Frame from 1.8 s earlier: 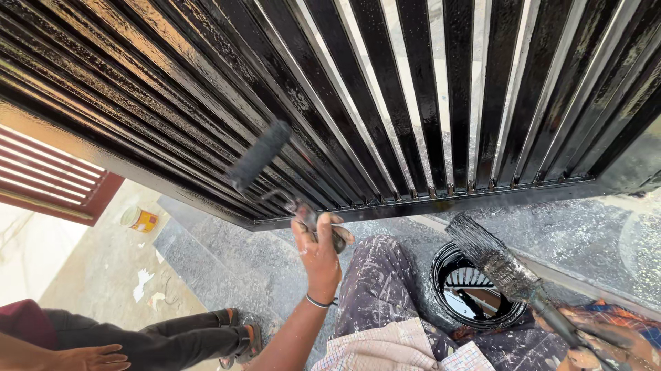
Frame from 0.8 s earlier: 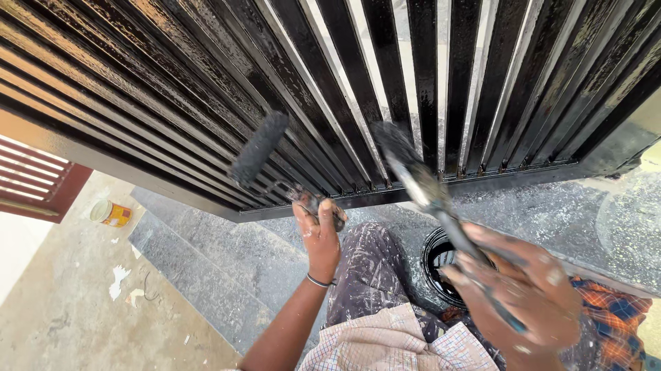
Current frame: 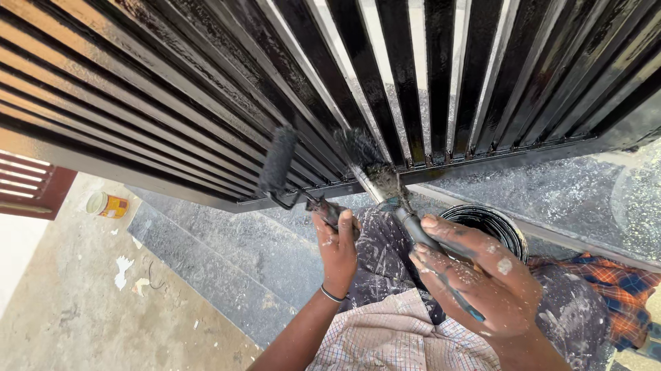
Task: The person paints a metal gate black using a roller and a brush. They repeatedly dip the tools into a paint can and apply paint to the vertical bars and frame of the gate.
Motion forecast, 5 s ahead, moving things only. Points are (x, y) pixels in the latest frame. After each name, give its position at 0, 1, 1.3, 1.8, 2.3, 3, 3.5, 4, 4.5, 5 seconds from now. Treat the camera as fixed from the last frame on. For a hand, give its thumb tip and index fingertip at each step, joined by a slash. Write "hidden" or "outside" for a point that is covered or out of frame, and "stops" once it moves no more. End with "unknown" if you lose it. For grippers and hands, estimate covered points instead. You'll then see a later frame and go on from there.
small black paint roller: (291, 194) (282, 184) (286, 184) (226, 176) (264, 184) (256, 177) (287, 180) (311, 198) (229, 90) outside
flat paint brush with dark handle: (398, 209) (424, 228) (420, 222) (422, 229) (422, 230) (424, 238) (424, 242) (470, 237) (467, 224) (458, 223)
left hand: (345, 213)/(341, 214) (298, 209)/(313, 213) (295, 210)/(312, 213) (266, 202)/(278, 196) (310, 206)/(310, 202) (301, 201)/(307, 194) (300, 209)/(313, 210) (316, 228)/(324, 228) (260, 138)/(276, 134) (165, 38)/(207, 49)
right hand: (416, 266)/(424, 251) (444, 269)/(458, 257) (437, 265)/(446, 249) (438, 273)/(449, 256) (439, 277)/(451, 261) (438, 287)/(450, 267) (442, 285)/(452, 269) (491, 277)/(499, 268) (514, 252)/(512, 238) (512, 246)/(511, 229)

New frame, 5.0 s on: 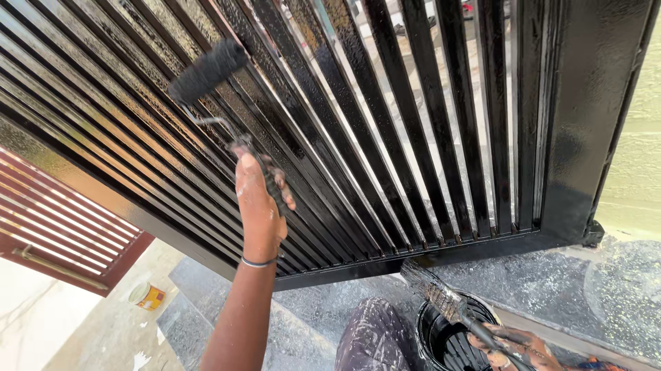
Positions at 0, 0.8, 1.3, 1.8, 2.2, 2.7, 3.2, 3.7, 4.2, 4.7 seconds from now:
small black paint roller: (219, 120) (228, 153) (237, 155) (253, 162) (306, 205) (326, 225) (336, 247) (414, 225) (318, 134) (338, 181)
flat paint brush with dark handle: (460, 314) (461, 316) (465, 317) (407, 205) (388, 217) (335, 284) (307, 311) (286, 249) (285, 192) (284, 193)
left hand: (245, 158)/(266, 163) (277, 184)/(273, 178) (294, 188)/(284, 178) (300, 199)/(290, 181) (339, 242)/(335, 230) (324, 329)/(340, 283) (345, 296)/(358, 271) (320, 257)/(326, 252) (296, 228)/(303, 212) (291, 230)/(298, 220)
right hand: (513, 342)/(510, 325) (512, 344)/(509, 322) (511, 343)/(508, 318) (431, 271)/(433, 254) (401, 260)/(388, 243) (359, 350)/(355, 337) (364, 335)/(377, 297) (427, 290)/(450, 260) (343, 212)/(351, 169) (359, 254)/(366, 207)

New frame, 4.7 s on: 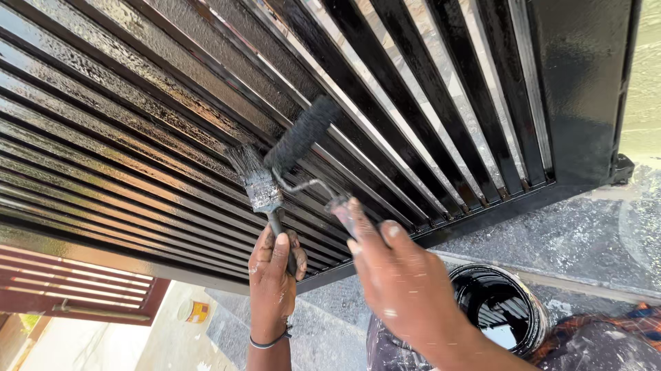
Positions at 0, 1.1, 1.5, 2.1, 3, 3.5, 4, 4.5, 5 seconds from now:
small black paint roller: (312, 179) (231, 125) (249, 143) (270, 154) (400, 229) (405, 217) (437, 240) (450, 257) (486, 237)
flat paint brush with dark handle: (266, 199) (275, 206) (276, 205) (278, 208) (278, 212) (298, 218) (307, 210) (315, 214) (318, 206)
left hand: (282, 236)/(288, 223) (290, 242)/(295, 223) (290, 243)/(297, 225) (291, 244)/(299, 230) (293, 249)/(302, 240) (307, 255)/(316, 240) (312, 251)/(320, 228) (313, 253)/(319, 226) (319, 243)/(327, 227)
right hand: (351, 251)/(346, 201) (302, 184)/(303, 143) (314, 193)/(317, 153) (321, 202)/(326, 159) (416, 278)/(433, 250) (412, 271)/(432, 244) (443, 290)/(469, 272) (465, 302)/(494, 288) (495, 286)/(523, 271)

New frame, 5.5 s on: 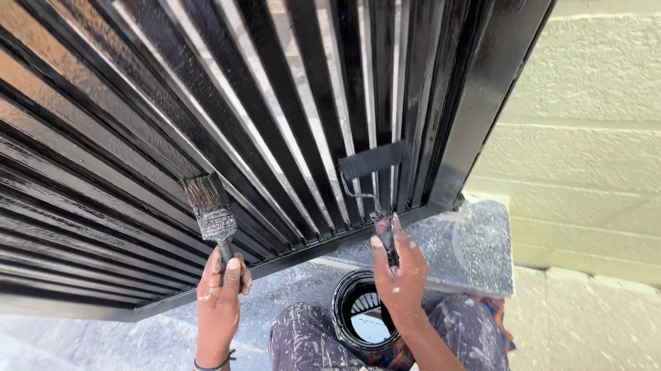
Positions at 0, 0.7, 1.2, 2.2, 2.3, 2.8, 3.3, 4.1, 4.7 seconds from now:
small black paint roller: (374, 194) (387, 196) (387, 233) (297, 318) (266, 314) (186, 203) (267, 241) (287, 252) (271, 262)
flat paint brush with dark handle: (218, 227) (220, 237) (249, 254) (354, 232) (381, 237) (428, 266) (405, 285) (398, 290) (381, 293)
left hand: (234, 259)/(242, 258) (247, 265)/(248, 258) (283, 285)/(268, 262) (368, 306)/(344, 266) (337, 295)/(315, 261) (221, 238)/(200, 234) (289, 271)/(271, 263) (308, 280)/(289, 272) (296, 293)/(278, 282)
right hand: (377, 241)/(393, 219) (409, 243)/(417, 210) (426, 279)/(416, 266) (366, 288)/(361, 285) (391, 281)/(379, 272) (470, 285)/(461, 273) (423, 296)/(418, 285) (403, 296)/(402, 283) (379, 296)/(382, 285)

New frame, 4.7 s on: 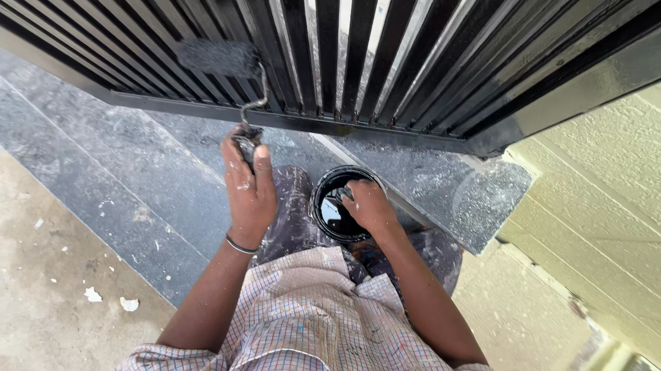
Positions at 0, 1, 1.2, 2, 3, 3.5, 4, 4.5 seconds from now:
small black paint roller: (246, 101) (209, 97) (190, 59) (191, 54) (197, 124) (183, 121) (194, 117) (200, 123)
flat paint brush with dark handle: (347, 196) (343, 197) (342, 198) (340, 197) (359, 203) (397, 219) (432, 45) outside
left hand: (260, 148)/(246, 128) (229, 124)/(245, 119) (220, 99)/(237, 94) (227, 94)/(239, 102) (225, 150)/(240, 147) (212, 148)/(231, 146) (223, 150)/(239, 147) (222, 152)/(240, 147)
right hand: (343, 198)/(351, 190) (343, 200)/(352, 201) (343, 201)/(353, 199) (340, 203)/(351, 193) (365, 201)/(365, 202) (427, 219)/(421, 223) (436, 109)/(445, 91) (477, 56)/(489, 35)

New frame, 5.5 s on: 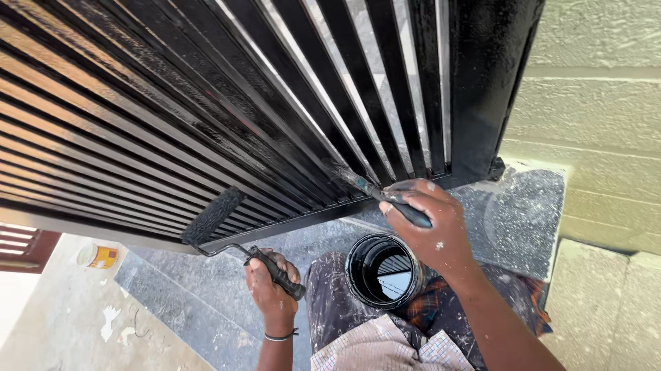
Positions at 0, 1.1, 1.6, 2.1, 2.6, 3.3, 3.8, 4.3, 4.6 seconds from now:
small black paint roller: (229, 244) (218, 234) (185, 188) (178, 184) (178, 195) (170, 188) (171, 188) (167, 184) (161, 185)
flat paint brush with dark handle: (370, 189) (260, 136) (269, 152) (264, 150) (243, 137) (393, 244) (377, 267) (374, 268) (382, 255)
left hand: (251, 262)/(268, 252) (245, 250)/(261, 238) (204, 209)/(231, 207) (203, 207)/(228, 205) (199, 216)/(226, 213) (195, 215)/(225, 210) (190, 213)/(222, 208) (190, 214)/(221, 210) (184, 216)/(217, 212)
right hand: (380, 202)/(384, 190) (295, 177)/(299, 156) (283, 170)/(291, 156) (282, 173)/(286, 163) (241, 148)/(251, 135) (402, 264)/(411, 253) (376, 270)/(379, 259) (374, 271)/(379, 265) (381, 259)/(389, 246)

